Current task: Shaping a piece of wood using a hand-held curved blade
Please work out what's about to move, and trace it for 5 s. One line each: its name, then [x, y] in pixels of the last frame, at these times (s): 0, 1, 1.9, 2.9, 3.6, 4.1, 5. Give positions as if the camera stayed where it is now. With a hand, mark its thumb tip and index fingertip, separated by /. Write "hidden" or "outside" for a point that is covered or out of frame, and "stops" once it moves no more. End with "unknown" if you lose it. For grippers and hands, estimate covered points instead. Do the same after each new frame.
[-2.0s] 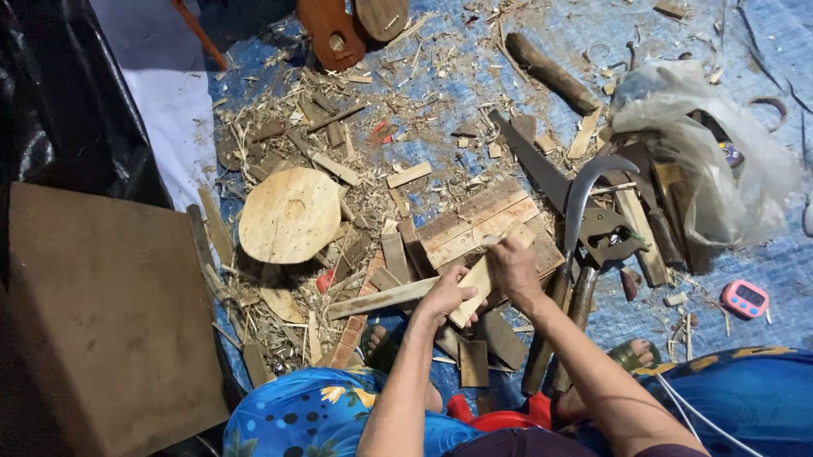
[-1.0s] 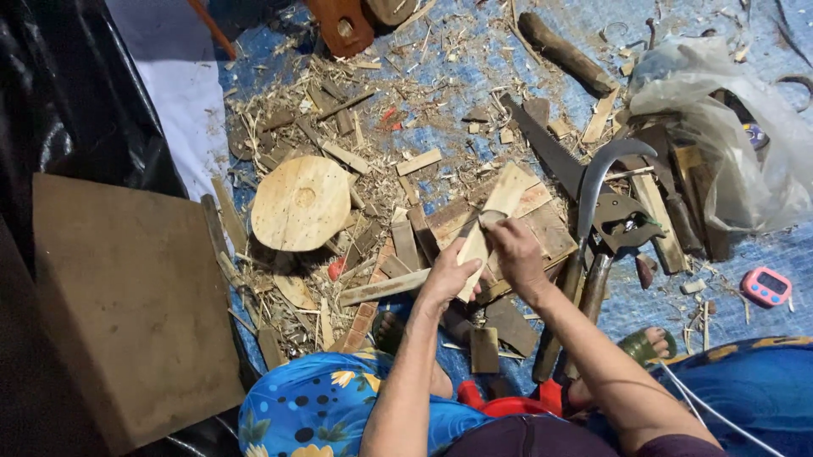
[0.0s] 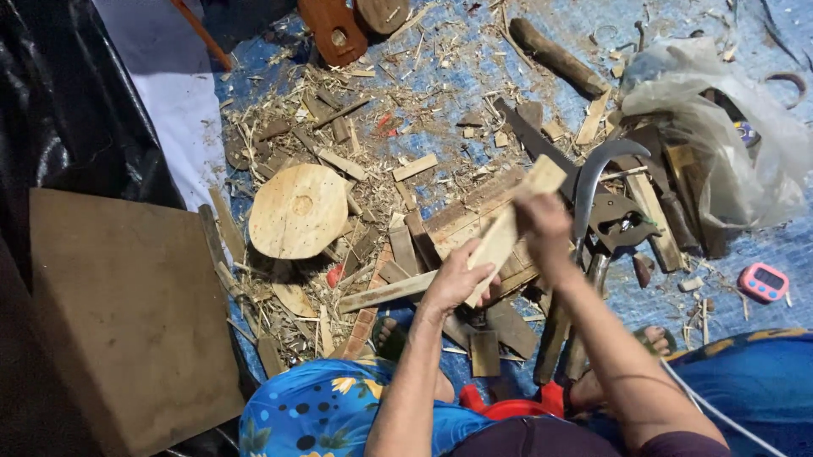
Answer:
flat pale wooden slat: [509, 231] [511, 234] [485, 201] [465, 237] [472, 221] [481, 230] [482, 226]
small brown piece of sandpaper: [522, 203] [548, 185] [528, 205] [509, 240] [531, 221] [534, 222] [540, 217]
left hand: [489, 267]/[490, 244] [491, 268]/[490, 240] [474, 231]/[481, 232] [415, 213]/[413, 199] [423, 211]/[424, 199] [440, 215]/[438, 205] [436, 217]/[436, 201]
right hand: [515, 200]/[503, 201] [539, 189]/[535, 183] [535, 196]/[536, 194] [500, 232]/[500, 229] [521, 219]/[519, 215] [526, 216]/[526, 215] [531, 211]/[533, 209]

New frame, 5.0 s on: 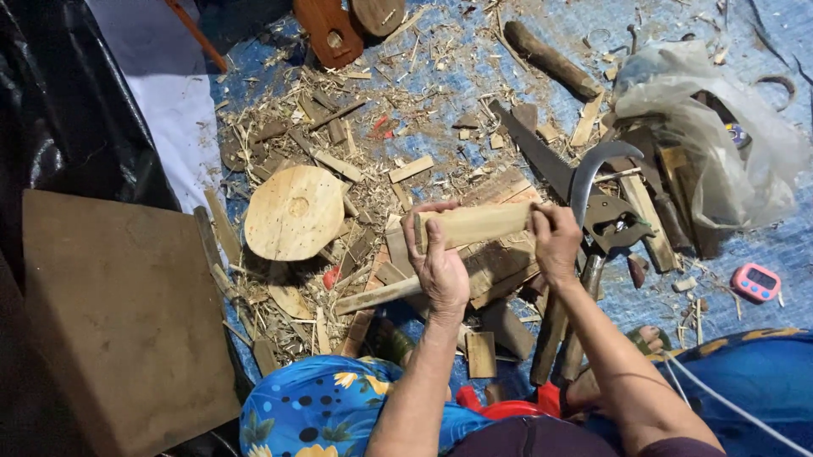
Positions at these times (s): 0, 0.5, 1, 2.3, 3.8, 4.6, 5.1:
flat pale wooden slat: [478, 225] [482, 226] [466, 217] [498, 195] [505, 197] [526, 216] [505, 240]
small brown piece of sandpaper: [535, 216] [532, 215] [556, 215] [581, 180] [479, 219] [572, 194] [549, 204]
left hand: [432, 215]/[432, 201] [444, 215]/[443, 203] [402, 215]/[401, 201] [444, 223]/[420, 197] [464, 222]/[460, 204] [496, 239]/[483, 219] unknown
right hand: [526, 210]/[527, 208] [524, 212]/[525, 208] [553, 209]/[553, 208] [581, 180]/[583, 180] [484, 223]/[482, 218] [574, 189]/[579, 182] [551, 200]/[556, 194]

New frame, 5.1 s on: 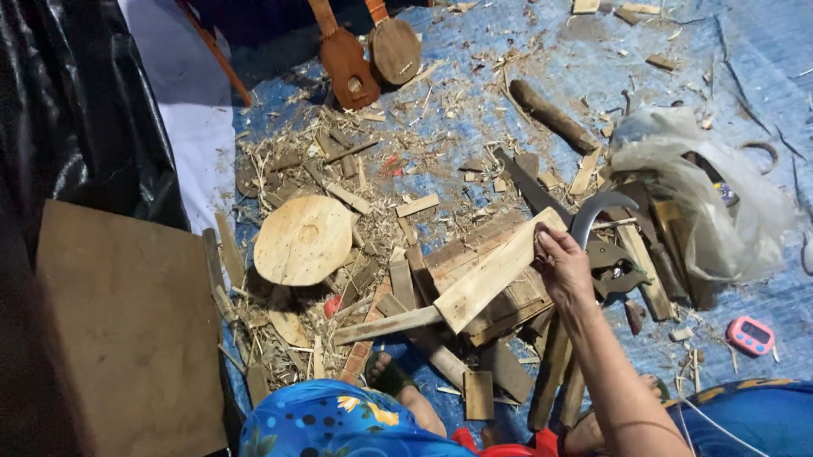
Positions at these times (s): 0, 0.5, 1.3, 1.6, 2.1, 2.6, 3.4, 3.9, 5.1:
flat pale wooden slat: [499, 270] [496, 272] [513, 250] [509, 240] [507, 250] [500, 239] [503, 236] [503, 250] [500, 236]
small brown piece of sandpaper: [541, 237] [537, 238] [559, 224] [479, 256] [488, 243] [494, 238] [551, 209] [553, 215] [470, 252]
right hand: [543, 234]/[548, 228] [539, 235]/[545, 229] [556, 222]/[562, 219] [479, 259]/[480, 256] [487, 251]/[488, 250] [494, 250]/[491, 240] [531, 218]/[527, 211] [535, 225]/[530, 213] [469, 261]/[463, 251]

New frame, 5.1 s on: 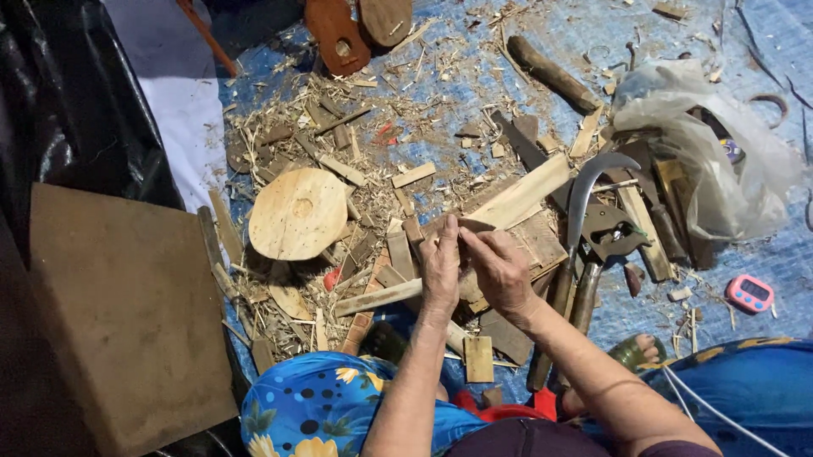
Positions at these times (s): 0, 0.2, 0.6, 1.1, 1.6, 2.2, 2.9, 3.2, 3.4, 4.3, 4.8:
flat pale wooden slat: [504, 208] [501, 219] [497, 206] [462, 195] [498, 216] [499, 213] [513, 203] [542, 218] [552, 200] [489, 203] [467, 219]
small brown piece of sandpaper: [474, 226] [536, 191] [478, 217] [580, 200] [530, 197] [493, 215] [571, 184] [558, 185] [577, 178] [478, 220] [457, 235]
left hand: [455, 222]/[466, 231] [468, 231]/[468, 230] [455, 225]/[456, 222] [430, 216]/[423, 213] [460, 225]/[459, 222] [462, 224]/[463, 223] [507, 246]/[509, 237] [525, 261]/[529, 236] [474, 236]/[482, 208] [453, 222]/[460, 221] [440, 221]/[448, 222]
right hand: [473, 236]/[466, 226] [529, 196]/[525, 185] [482, 231]/[474, 221] [582, 199]/[584, 189] [525, 205]/[518, 193] [497, 222]/[489, 215] [592, 182]/[571, 168] [576, 185]/[573, 187] [590, 182]/[590, 184] [478, 224]/[472, 221] [462, 240]/[454, 234]

